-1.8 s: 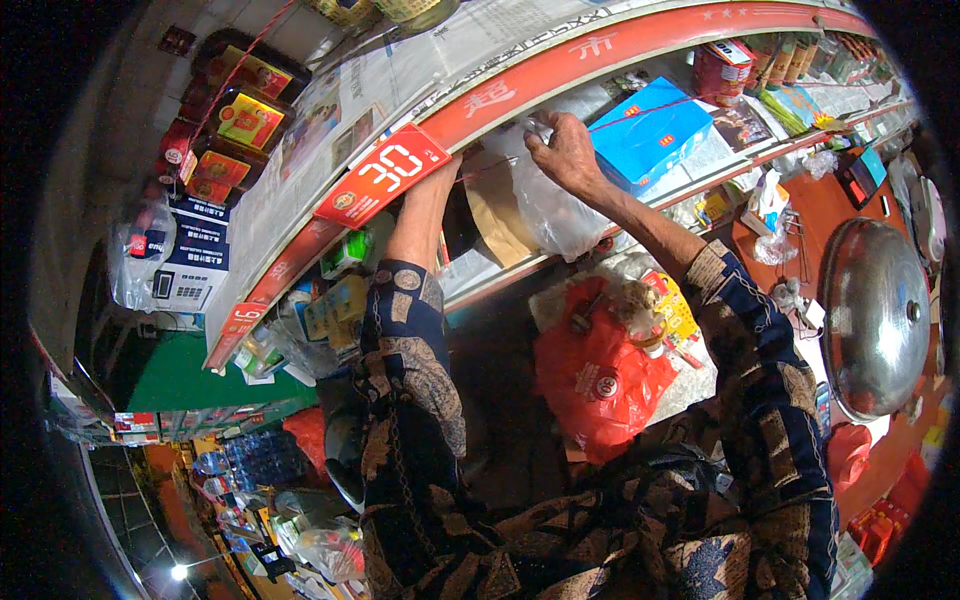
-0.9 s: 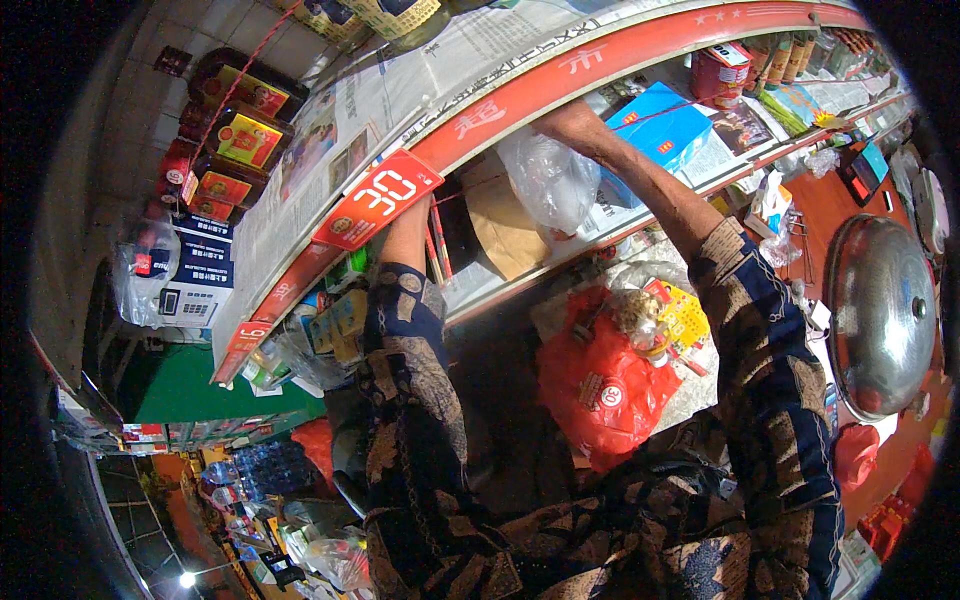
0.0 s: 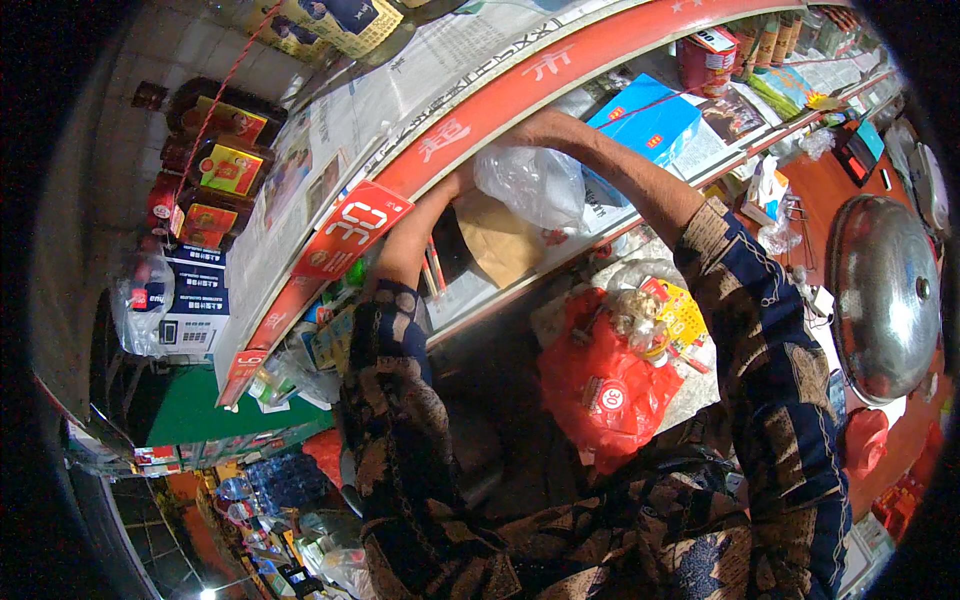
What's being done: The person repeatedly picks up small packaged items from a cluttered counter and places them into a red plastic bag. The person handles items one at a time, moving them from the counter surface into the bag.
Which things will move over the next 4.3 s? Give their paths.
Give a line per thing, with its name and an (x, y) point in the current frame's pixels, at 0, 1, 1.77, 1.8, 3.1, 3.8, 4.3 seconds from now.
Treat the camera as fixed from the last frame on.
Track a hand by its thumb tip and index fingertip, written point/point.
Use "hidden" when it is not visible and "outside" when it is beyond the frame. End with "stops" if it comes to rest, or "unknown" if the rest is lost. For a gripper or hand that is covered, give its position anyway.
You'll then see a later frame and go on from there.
large clear plastic bag: (533, 184) (741, 395) (752, 416) (752, 417) (773, 454) (779, 456) (740, 443)
small crumpled clear wrapper: hidden (459, 161) (446, 159) (452, 157) (480, 166) stops
left hand: (425, 166)/(409, 158) (442, 141)/(419, 134) (434, 147)/(419, 128) (437, 150)/(420, 127) (663, 309)/(664, 279) (649, 315)/(666, 299) (636, 313)/(652, 304)
right hand: (472, 138)/(456, 108) (756, 343)/(750, 333) (774, 362)/(769, 351) (776, 363)/(772, 352) (799, 411)/(794, 406) (804, 413)/(799, 408) (745, 394)/(737, 388)

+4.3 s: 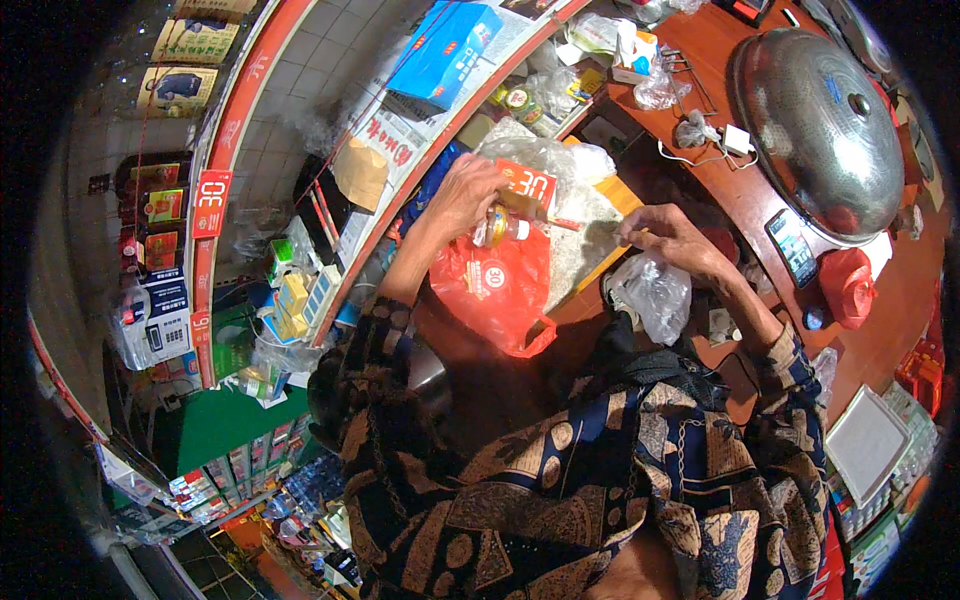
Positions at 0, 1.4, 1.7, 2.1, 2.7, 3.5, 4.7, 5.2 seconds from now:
large clear plastic bag: (651, 295) (599, 275) (599, 275) (600, 274) (601, 280) (605, 286) (589, 284) (590, 275)
stack of yellow and red price cards: (525, 187) (525, 205) (522, 217) (502, 218) (483, 210) (476, 215) (424, 186) (420, 184)
chopsticks in red wrapper: (561, 223) hidden hidden (519, 215) (510, 206) (509, 207) (439, 166) (436, 171)
left hand: (493, 197)/(504, 183) (497, 201)/(511, 181) (493, 209)/(505, 194) (467, 213)/(483, 200) (455, 218)/(471, 206) (441, 228)/(455, 217) (416, 193)/(421, 173) (410, 190)/(415, 170)
right hand: (632, 240)/(625, 237) (563, 220)/(549, 194) (567, 215)/(555, 187) (570, 216)/(557, 188) (567, 228)/(555, 205) (575, 239)/(564, 226) (583, 221)/(579, 226) (586, 216)/(578, 215)

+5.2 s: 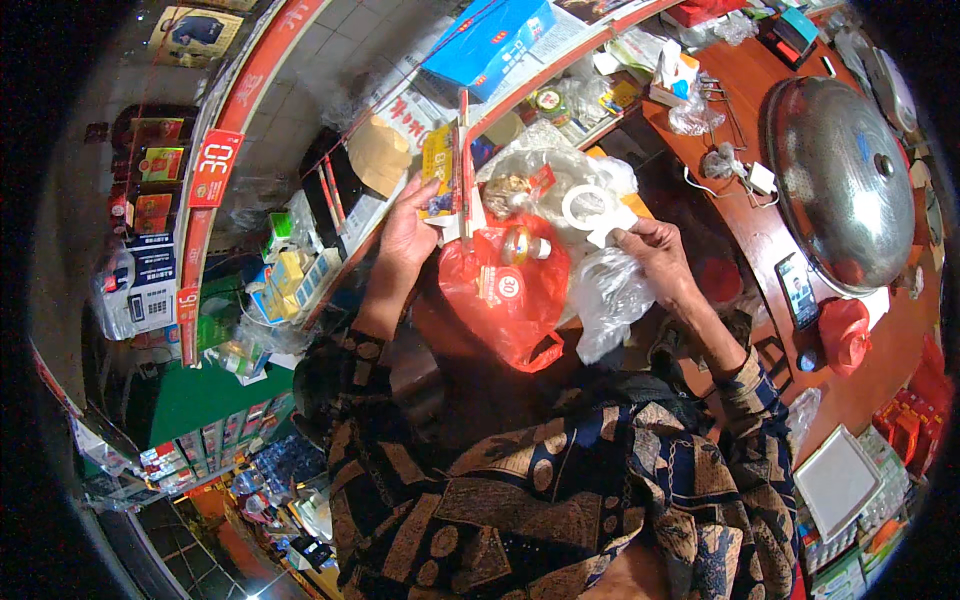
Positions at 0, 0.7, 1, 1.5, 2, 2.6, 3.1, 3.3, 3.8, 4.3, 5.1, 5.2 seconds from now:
large clear plastic bag: (610, 297) (603, 295) (598, 304) (597, 305) (587, 305) (558, 295) (559, 296) (560, 285) (555, 274) (556, 276) (572, 282) (576, 284)
stack of yellow and red price cards: (444, 175) (456, 182) (461, 183) (468, 185) (475, 190) (509, 189) (517, 209) (526, 216) (518, 207) (511, 195) (505, 186) (493, 178)
chopsticks in red wrapper: (463, 165) (481, 180) (486, 183) (497, 186) (499, 199) (540, 168) (561, 179) (564, 209) (544, 221) (533, 232) (528, 234) (520, 232)
white tape roll: (588, 207) (585, 234) (583, 196) (576, 201) (559, 208) (514, 210) (502, 224) (510, 232) (501, 223) (493, 208) (488, 193) (475, 185)
left hand: (433, 181)/(439, 160) (446, 185)/(453, 162) (452, 186)/(460, 161) (463, 190)/(472, 166) (469, 197)/(477, 172) (488, 203)/(499, 190) (516, 231)/(521, 208) (518, 241)/(526, 216) (511, 229)/(520, 211) (496, 214)/(507, 197) (495, 195)/(504, 182) (485, 188)/(495, 174)
right hand: (615, 237)/(607, 234) (613, 237)/(601, 226) (613, 226)/(607, 244) (608, 227)/(602, 240) (593, 230)/(587, 243) (550, 226)/(554, 248) (565, 200)/(558, 213) (572, 196)/(563, 203) (578, 198)/(572, 204) (577, 202)/(570, 200) (591, 219)/(580, 217) (595, 223)/(583, 220)

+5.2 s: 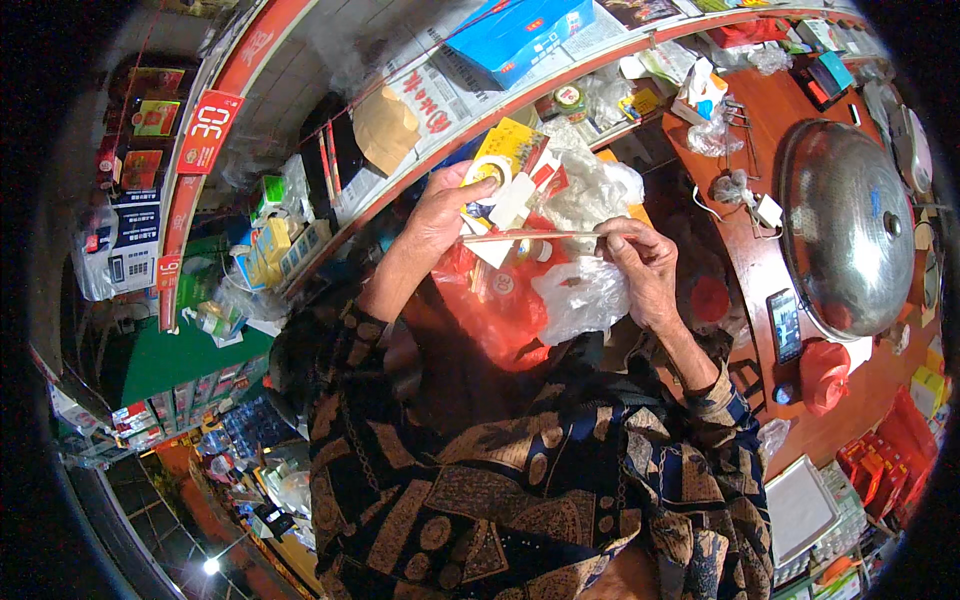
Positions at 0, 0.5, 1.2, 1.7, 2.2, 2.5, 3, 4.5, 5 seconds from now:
large clear plastic bag: (581, 297) (603, 324) (599, 303) (601, 304) (596, 305) (599, 304) (584, 309) (599, 318) (619, 335)
stack of yellow and red price cards: (507, 172) (457, 161) (400, 31) (450, 29) (447, 24) (464, 23) (428, 29) (445, 18) (445, 18)
chopsticks in red wrapper: (531, 235) (558, 285) (554, 283) (564, 276) (553, 275) (558, 275) (543, 284) (351, 194) (327, 152)
white tape roll: (487, 177) (442, 156) (383, 25) (435, 23) hidden hidden hidden (420, 25) (420, 25)
left hand: (499, 182)/(509, 168) (440, 161)/(450, 147) (390, 29)/(388, 13) (406, 30)/(405, 18) (431, 25)/(421, 12) (432, 26)/(421, 16) (406, 19)/(401, 8) (350, 243)/(362, 246) (329, 173)/(327, 182)
right hand: (609, 239)/(597, 234) (634, 253)/(622, 256) (627, 234)/(620, 244) (616, 237)/(614, 248) (622, 234)/(617, 245) (621, 235)/(619, 245) (617, 237)/(612, 247) (615, 228)/(599, 232) (639, 265)/(629, 265)

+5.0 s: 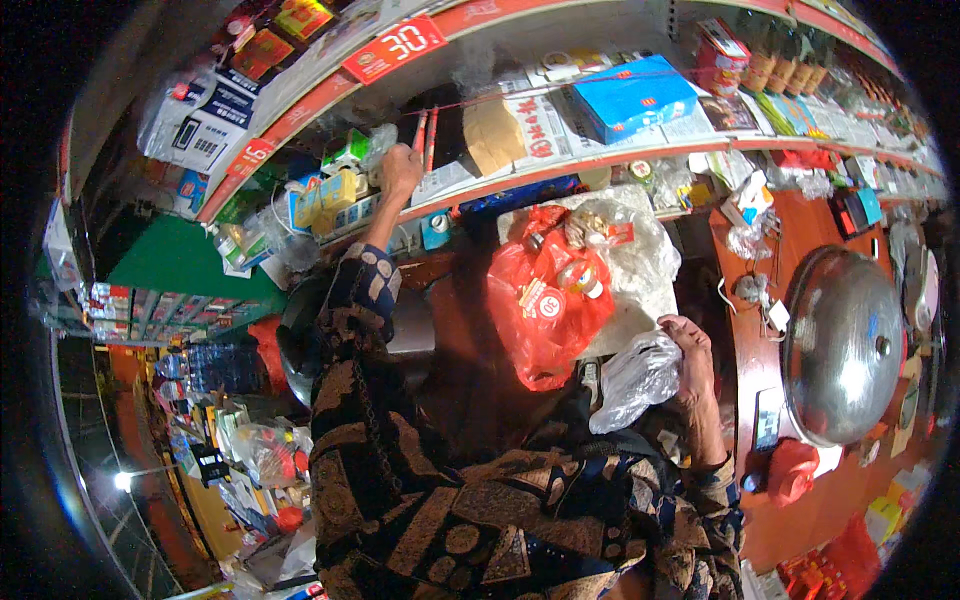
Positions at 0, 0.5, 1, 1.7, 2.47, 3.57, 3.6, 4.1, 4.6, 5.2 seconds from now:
small red label with round 30 mark: (543, 303) (543, 303) (543, 303) (543, 302) (532, 269) (558, 65) (544, 63) hidden hidden (556, 68)
left hand: (420, 153)/(413, 161) (507, 205)/(499, 198) (569, 287)/(572, 274) (538, 315)/(532, 280) (522, 266)/(523, 255) (547, 55)/(534, 49) (538, 53)/(525, 45) (509, 144)/(509, 134) (528, 250)/(534, 226) (529, 241)/(526, 225)
right hand: (671, 324)/(663, 322) (683, 341)/(673, 339) (672, 349)/(662, 346) (663, 347)/(656, 347) (656, 343)/(650, 341) (667, 332)/(659, 331) (665, 329)/(656, 328) (663, 334)/(655, 330) (661, 347)/(652, 344) (664, 356)/(654, 353)

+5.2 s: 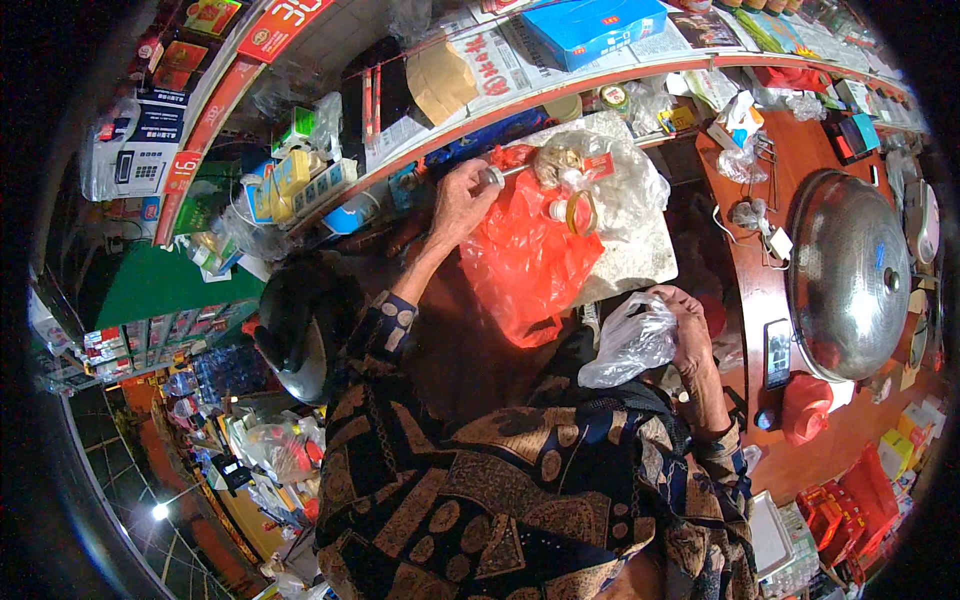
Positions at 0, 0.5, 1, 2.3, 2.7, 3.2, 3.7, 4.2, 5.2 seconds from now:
large clear plastic bag: (630, 340) (627, 335) (627, 335) (629, 333) (628, 331) (617, 293) stops
small clear bag of brownish bits: (558, 165) (558, 165) (558, 165) (556, 144) (536, 138) (568, 174) (571, 176) (556, 162) (533, 128)
red 16 price tag: (597, 167) (597, 167) (597, 167) (597, 167) (597, 167) (597, 167) (599, 175) (580, 170) (564, 132)
left hand: (500, 186)/(494, 169) (484, 185)/(484, 179) (501, 191)/(499, 185) (550, 158)/(549, 140) (529, 144)/(538, 128) (568, 191)/(573, 166) (572, 195)/(578, 169) (555, 175)/(568, 153) (540, 141)/(547, 116)
right hand: (663, 297)/(652, 295) (659, 291)/(647, 289) (660, 288)/(648, 285) (661, 292)/(652, 285) (656, 280)/(646, 281) (639, 232)/(628, 232) stops

